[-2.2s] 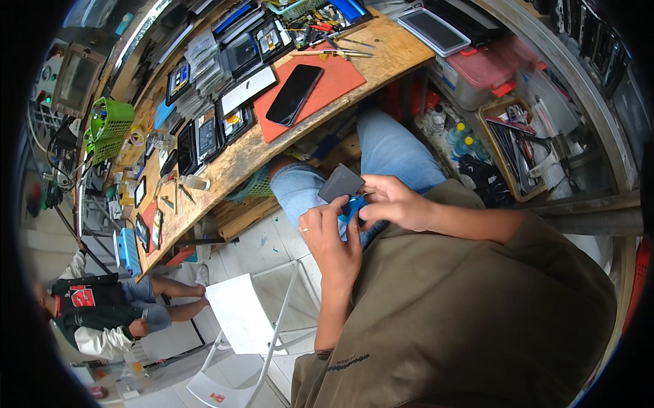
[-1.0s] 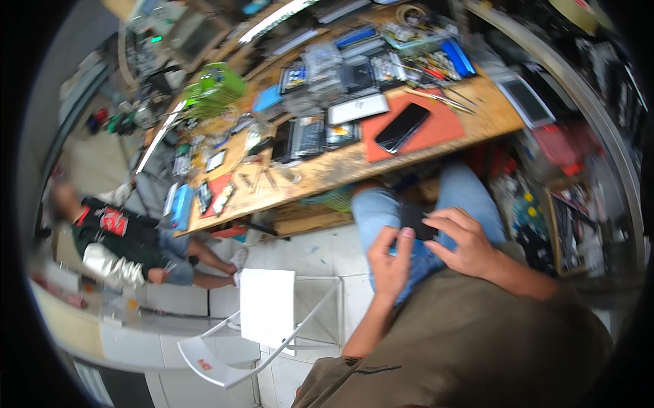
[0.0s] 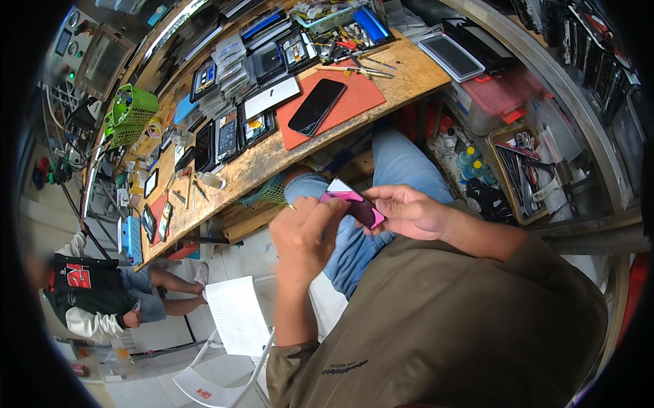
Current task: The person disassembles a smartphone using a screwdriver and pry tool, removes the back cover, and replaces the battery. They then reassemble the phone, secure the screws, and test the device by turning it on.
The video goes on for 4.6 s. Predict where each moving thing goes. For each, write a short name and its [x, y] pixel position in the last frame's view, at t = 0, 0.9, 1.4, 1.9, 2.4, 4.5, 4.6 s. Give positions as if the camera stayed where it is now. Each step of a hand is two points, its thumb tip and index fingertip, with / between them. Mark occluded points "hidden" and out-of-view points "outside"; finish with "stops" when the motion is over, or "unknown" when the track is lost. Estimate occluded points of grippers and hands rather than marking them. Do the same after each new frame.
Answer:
black L-shaped phone battery: [355, 205] [366, 213] [363, 199] [326, 149] [278, 170] [275, 144] [275, 144]
blue rotary tool with metal shaft: [369, 24] [369, 24] [369, 24] [369, 24] [369, 24] [358, 162] [358, 162]
left hand: [336, 211]/[338, 207] [247, 184]/[249, 180] [248, 186]/[246, 186] [266, 204]/[268, 207] [272, 166]/[271, 158] [272, 145]/[275, 142] [272, 146]/[275, 143]
right hand: [380, 202]/[353, 203] [383, 205]/[369, 209] [382, 191]/[368, 198] [346, 142]/[329, 149] [317, 113]/[315, 111] [351, 156]/[340, 168] [351, 156]/[340, 168]

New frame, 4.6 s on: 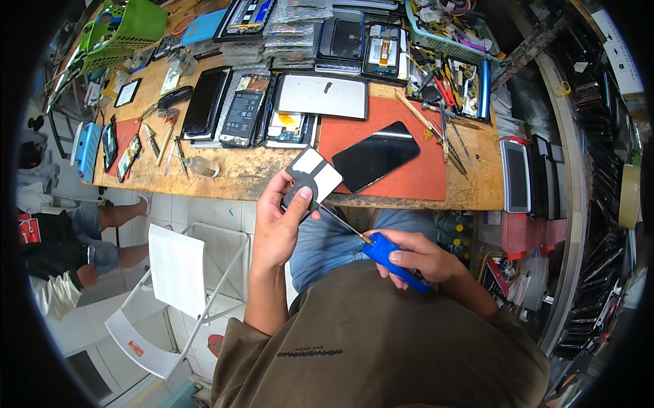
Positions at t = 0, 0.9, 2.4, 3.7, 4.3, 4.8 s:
black L-shaped phone battery: [311, 182] [314, 179] [313, 196] [317, 194] [298, 186] [295, 190]
blue rotary tool with metal shaft: [391, 260] [389, 290] [405, 261] [402, 252] [399, 253] [393, 255]
left hand: [308, 186]/[310, 176] [313, 187]/[314, 177] [311, 204]/[313, 192] [315, 200]/[317, 188] [297, 190]/[290, 170] [296, 191]/[274, 177]
right hand: [390, 256]/[365, 238] [390, 295]/[356, 266] [404, 266]/[376, 242] [397, 252]/[374, 231] [397, 254]/[372, 231] [392, 251]/[366, 230]

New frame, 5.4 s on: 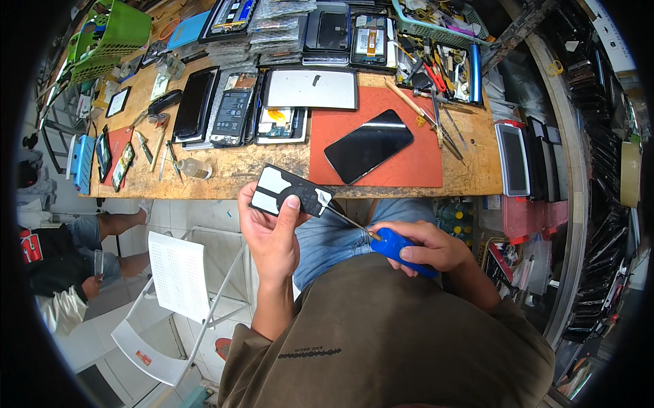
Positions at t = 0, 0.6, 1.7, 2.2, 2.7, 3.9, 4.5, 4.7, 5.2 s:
black L-shaped phone battery: [290, 194] [289, 189] [289, 186] [289, 184] [296, 182] [312, 187] [334, 198] [329, 198] [384, 197]
blue rotary tool with metal shaft: [402, 251] [400, 251] [399, 248] [400, 247] [397, 245] [418, 239] [465, 76] [456, 57] [467, 83]
left hand: [290, 196]/[266, 178] [290, 192]/[268, 176] [289, 189]/[268, 171] [290, 187]/[266, 166] [322, 196]/[244, 160] [336, 212]/[276, 146] [328, 202]/[315, 166] [328, 203]/[303, 182] [346, 189]/[340, 168]
right hand: [400, 254]/[371, 230] [399, 252]/[371, 229] [394, 246]/[368, 224] [398, 246]/[370, 225] [394, 243]/[367, 221] [417, 243]/[392, 215] [459, 70]/[480, 60] [447, 63]/[464, 49] [397, 182]/[390, 181]

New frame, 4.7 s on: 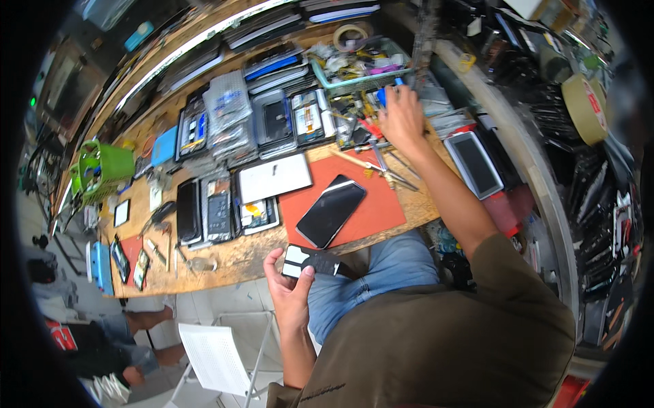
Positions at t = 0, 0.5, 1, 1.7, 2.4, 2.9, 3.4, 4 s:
black L-shaped phone battery: [311, 263] [351, 250] [331, 266] [335, 270] [330, 271] [329, 272] stops
blue rotary tool with metal shaft: [384, 99] [398, 120] stops
left hand: [310, 268]/[287, 257] [320, 253]/[309, 238] [333, 265]/[328, 254] [331, 264]/[328, 253] [334, 267]/[322, 257] [334, 268]/[322, 257] [336, 271]/[324, 263] [334, 273]/[322, 265]
right hand: [379, 107]/[389, 88] [358, 235]/[353, 235] [343, 263]/[342, 257] [344, 266]/[344, 263] [341, 267]/[339, 263] [341, 271]/[340, 266] [339, 275]/[340, 270] [339, 276]/[338, 272]

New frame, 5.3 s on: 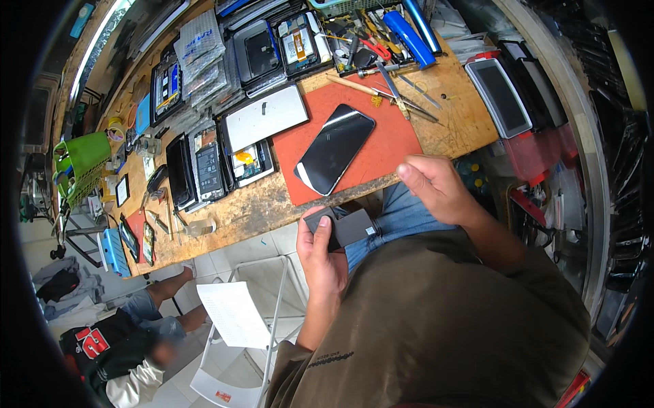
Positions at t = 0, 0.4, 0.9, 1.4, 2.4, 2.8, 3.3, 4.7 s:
black L-shaped phone battery: [340, 225] [355, 212] [346, 211] [410, 130] [377, 108] [355, 153] [331, 164] [344, 170]
left hand: [326, 218]/[321, 207] [343, 205]/[334, 197] [333, 200]/[321, 194] [331, 180]/[297, 146] [326, 191]/[309, 164] [296, 173]/[287, 158] [293, 168]/[283, 156] [295, 171]/[287, 163]
right hand: [394, 181]/[394, 174] [386, 231]/[371, 194] [378, 228]/[370, 194] [426, 164]/[429, 127] [400, 135]/[395, 106] [391, 149]/[363, 127] [364, 155]/[335, 140] [344, 113]/[332, 86]

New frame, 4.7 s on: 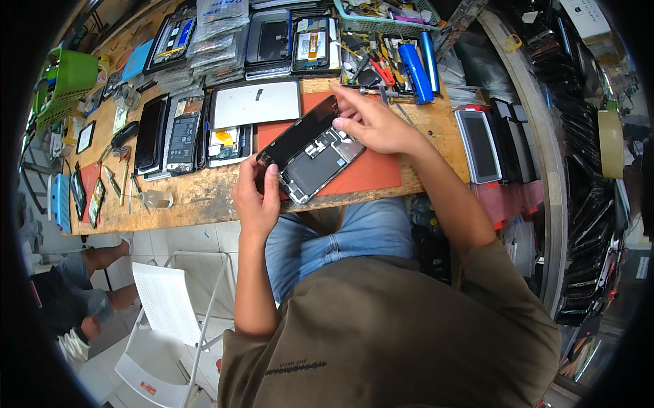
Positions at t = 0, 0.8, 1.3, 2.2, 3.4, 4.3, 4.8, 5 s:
black smartphone: [314, 157] [319, 166] [326, 164] [325, 163] [323, 163] [321, 169] [315, 166] [312, 166]
left hand: [271, 165]/[265, 156] [328, 210]/[325, 185] [303, 193]/[311, 171] [303, 190]/[314, 170] [304, 199]/[314, 172] [267, 173]/[243, 144] [276, 165]/[273, 145] [278, 166]/[275, 146]
right hand: [336, 123]/[331, 94] [354, 139]/[359, 135] [351, 142]/[352, 133] [348, 141]/[351, 135] [348, 141]/[351, 134] [353, 133]/[352, 133] [326, 191]/[328, 179] [325, 184]/[330, 175]

